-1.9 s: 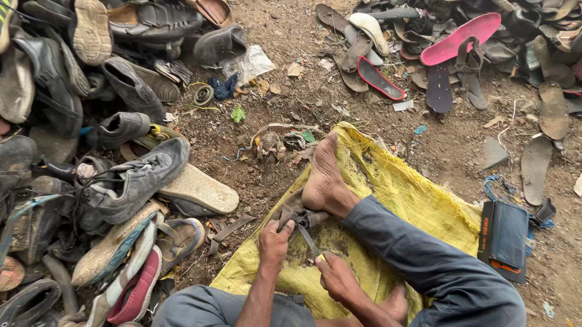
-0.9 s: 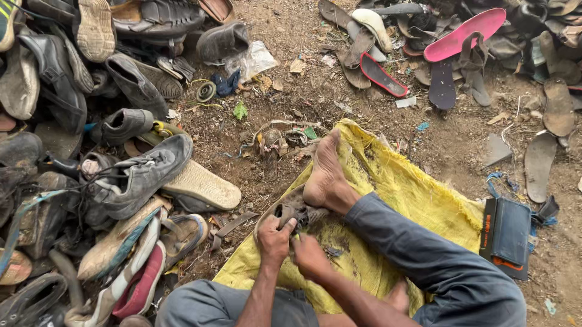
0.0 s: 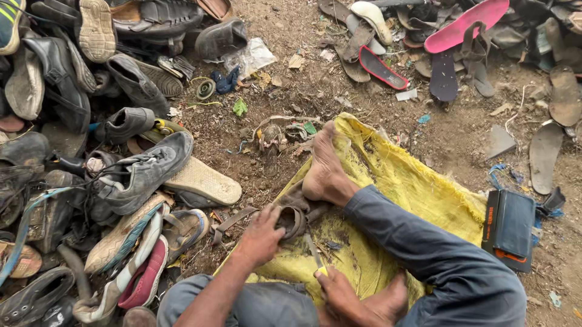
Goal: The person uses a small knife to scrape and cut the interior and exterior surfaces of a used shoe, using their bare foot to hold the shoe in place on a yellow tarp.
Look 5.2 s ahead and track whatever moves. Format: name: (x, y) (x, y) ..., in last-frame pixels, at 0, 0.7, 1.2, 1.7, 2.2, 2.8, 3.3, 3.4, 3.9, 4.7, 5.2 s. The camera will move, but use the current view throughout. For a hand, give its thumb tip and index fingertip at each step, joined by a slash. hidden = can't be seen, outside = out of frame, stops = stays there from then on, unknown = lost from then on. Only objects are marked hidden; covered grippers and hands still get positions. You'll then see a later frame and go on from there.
small knife with yellow handle: (319, 263) (351, 265) (341, 274) (312, 230) (309, 245) (298, 238) (306, 232) (303, 227) (298, 248) (329, 251) (344, 245)
worn brown fabric shoe: (293, 214) (313, 223) (280, 182) (277, 180) (273, 178) (275, 180) (276, 183) (276, 183) (276, 179) (279, 180) (281, 182)
left hand: (280, 249)/(280, 232) (313, 255)/(313, 253) (311, 223)/(303, 229) (298, 209)/(296, 218) (295, 208)/(296, 213) (289, 206)/(289, 199) (281, 204)/(283, 201) (281, 205)/(283, 201) (287, 212)/(288, 210) (293, 227)/(290, 228) (308, 215)/(311, 211)
right hand: (316, 223)/(319, 233) (348, 275)/(340, 275) (342, 284)/(329, 281) (311, 234)/(318, 243) (309, 249)/(316, 261) (296, 234)/(293, 244) (308, 239)/(306, 250) (302, 229)/(305, 242) (300, 254)/(305, 268) (330, 260)/(328, 272) (345, 251)/(337, 260)

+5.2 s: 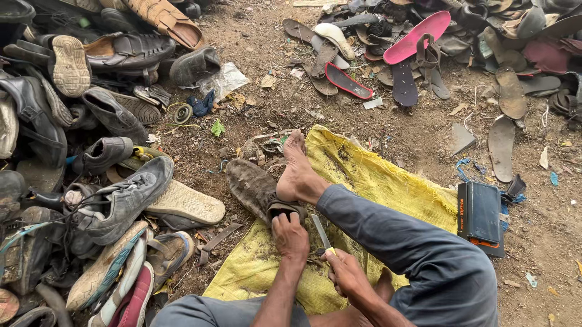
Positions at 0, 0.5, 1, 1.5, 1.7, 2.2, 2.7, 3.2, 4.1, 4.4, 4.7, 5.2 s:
small knife with yellow handle: (327, 245) (324, 246) (321, 247) (291, 224) (291, 239) (291, 256) (279, 229) (296, 248) (325, 235) (313, 219) (284, 160) (301, 152)
worn brown fabric shoe: (260, 192) (257, 195) (256, 193) (251, 194) (251, 192) (255, 193) (253, 191) (254, 187) (250, 250) (250, 245) stops
tan strip of shoe scrap: (269, 135) (269, 135) (269, 135) (269, 135) (269, 135) (269, 135) (269, 135) (269, 135) (269, 135) (269, 135) (296, 152) (296, 162)
left hand: (290, 221)/(292, 216) (290, 220)/(285, 221) (286, 217)/(282, 218) (279, 231)/(275, 230) (274, 227)/(271, 223) (263, 220)/(260, 220) (262, 218)/(259, 219) (270, 219)/(260, 197) (288, 227)/(288, 230) stops
right hand: (329, 251)/(323, 261) (325, 250)/(322, 263) (323, 252)/(322, 266) (292, 227)/(295, 232) (293, 240)/(298, 247) (294, 260)/(295, 260) (278, 233)/(283, 237) (286, 242)/(288, 246) (324, 243)/(321, 245) (311, 228)/(313, 226) (297, 166)/(289, 163) (309, 156)/(314, 157)

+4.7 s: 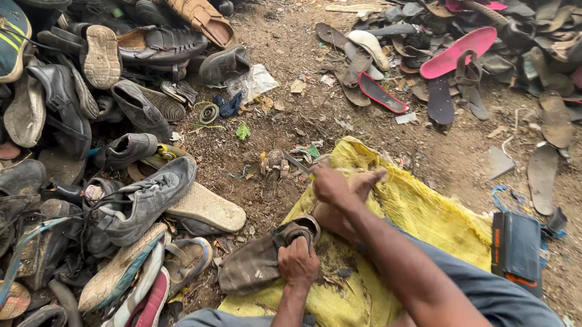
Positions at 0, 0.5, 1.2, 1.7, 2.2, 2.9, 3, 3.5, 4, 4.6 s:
small knife with yellow handle: (306, 169) (323, 162) (308, 170) (306, 164) (317, 150) (360, 118) (461, 29) (343, 253) (314, 230) (306, 250)
worn brown fabric shoe: (264, 258) (259, 256) (259, 258) (262, 262) (261, 260) (262, 258) (263, 254) (267, 244) (263, 251) (262, 250)
tan strip of shoe scrap: (322, 165) (321, 176) (314, 182) (315, 178) (308, 176) (342, 109) (430, 13) hidden hidden hidden
left hand: (309, 240)/(306, 243) (306, 240)/(302, 245) (305, 241)/(302, 244) (306, 241)/(301, 245) (304, 241)/(303, 246) (307, 239)/(303, 242) (306, 235)/(302, 238) (304, 219)/(302, 227) (300, 224)/(301, 227) (278, 225)/(276, 215)
right hand: (319, 178)/(310, 172) (331, 168)/(336, 169) (310, 181)/(321, 178) (309, 174)/(310, 172) (312, 160)/(315, 163) (359, 121)/(363, 114) (443, 49)/(455, 46) (347, 271)/(346, 273) (315, 234)/(319, 233) (306, 249)/(311, 249)

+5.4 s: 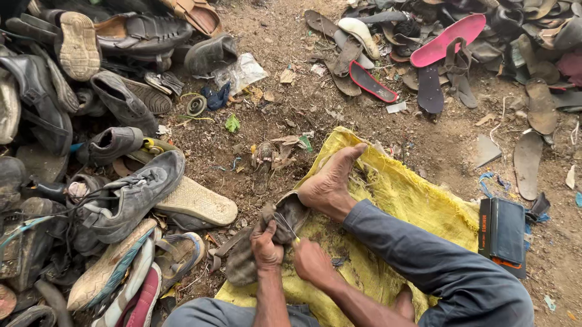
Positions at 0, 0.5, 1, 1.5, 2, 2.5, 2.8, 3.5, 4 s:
small knife with yellow handle: (293, 235) (289, 238) (324, 258) (330, 262) (335, 244) (314, 228) (316, 245) (302, 243) (299, 255)
worn brown fabric shoe: (262, 240) (256, 238) (258, 240) (267, 241) (295, 234) (286, 229) (280, 230) (286, 225) (288, 228)
left hand: (271, 224)/(268, 211) (265, 223)/(258, 209) (294, 245)/(280, 227) (277, 258)/(282, 241) (310, 230)/(293, 219) (310, 225)/(294, 220) (302, 222)/(288, 221) (291, 224)/(278, 216) (296, 227)/(288, 215)
right hand: (296, 241)/(303, 251) (298, 241)/(302, 252) (321, 262)/(321, 275) (329, 258)/(329, 271) (341, 250)/(343, 258) (313, 235)/(317, 239) (320, 250)/(325, 261) (300, 248)/(308, 264) (303, 253)/(308, 261)

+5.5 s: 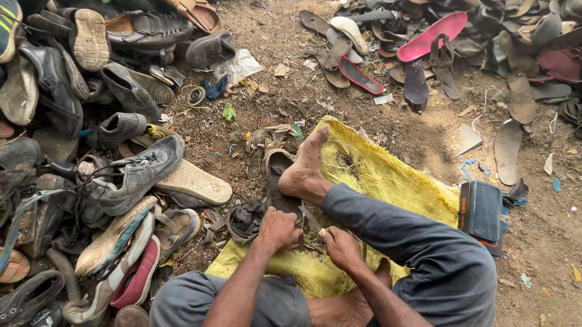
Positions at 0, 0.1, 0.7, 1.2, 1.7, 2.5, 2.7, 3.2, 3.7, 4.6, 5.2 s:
small knife with yellow handle: (318, 228) (313, 227) (319, 244) (308, 255) (295, 239) (285, 195) (275, 191) (279, 209) (282, 222) (305, 248) (304, 253)
worn brown fabric shoe: (283, 196) (283, 196) (286, 191) (287, 187) (287, 189) (284, 199) (285, 200) (286, 195) (290, 202) (285, 202) (289, 206)
cut brown fabric shoe upper: hidden hidden hidden hidden hidden hidden hidden hidden hidden (272, 290) (297, 300)
left hand: (299, 230)/(290, 225) (302, 232)/(291, 225) (304, 223)/(296, 222) (300, 210)/(296, 212) (291, 203)/(292, 206) (272, 206)/(265, 198) (274, 204)/(265, 207) (272, 210)/(266, 220) (271, 228)/(265, 238) (286, 275)/(278, 285) (307, 299)/(296, 307)
right hand: (322, 231)/(326, 238) (317, 228)/(322, 236) (321, 249)/(326, 252) (311, 258)/(317, 267) (298, 230)/(301, 238) (289, 200)/(293, 201) (280, 198)/(285, 199) (288, 224)/(292, 222) (293, 235)/(295, 230) (323, 260)/(317, 252) (319, 263)/(317, 258)

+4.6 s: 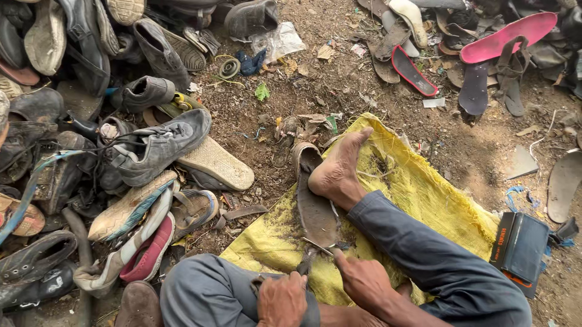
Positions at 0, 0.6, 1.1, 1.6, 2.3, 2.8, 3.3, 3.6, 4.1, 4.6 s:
small knife with yellow handle: (327, 252) (325, 257) (385, 266) (349, 251) (355, 250) (352, 252) (346, 241) (337, 236) (348, 247) (358, 257)
worn brown fabric shoe: (315, 200) (315, 203) (323, 200) (315, 193) (304, 221) (304, 231) (302, 231) (302, 231) (303, 233) (307, 236)
cut brown fabric shoe upper: (286, 286) (308, 297) (297, 288) (258, 233) stops
left hand: (304, 277)/(295, 284) (319, 300)/(306, 306) (286, 283)/(280, 290) (315, 175)/(313, 155) (314, 197)/(320, 200) (328, 208)/(314, 207) (316, 204)/(311, 211) (310, 208)/(306, 224) (289, 194)/(283, 195) (306, 224)/(295, 219)
right hand: (345, 269)/(340, 258) (340, 271)/(338, 265) (389, 279)/(390, 268) (355, 263)/(358, 254) (359, 262)/(362, 252) (355, 264)/(353, 255) (347, 250)/(344, 247) (337, 246)/(337, 242) (315, 231)/(330, 215) (312, 215)/(325, 217)

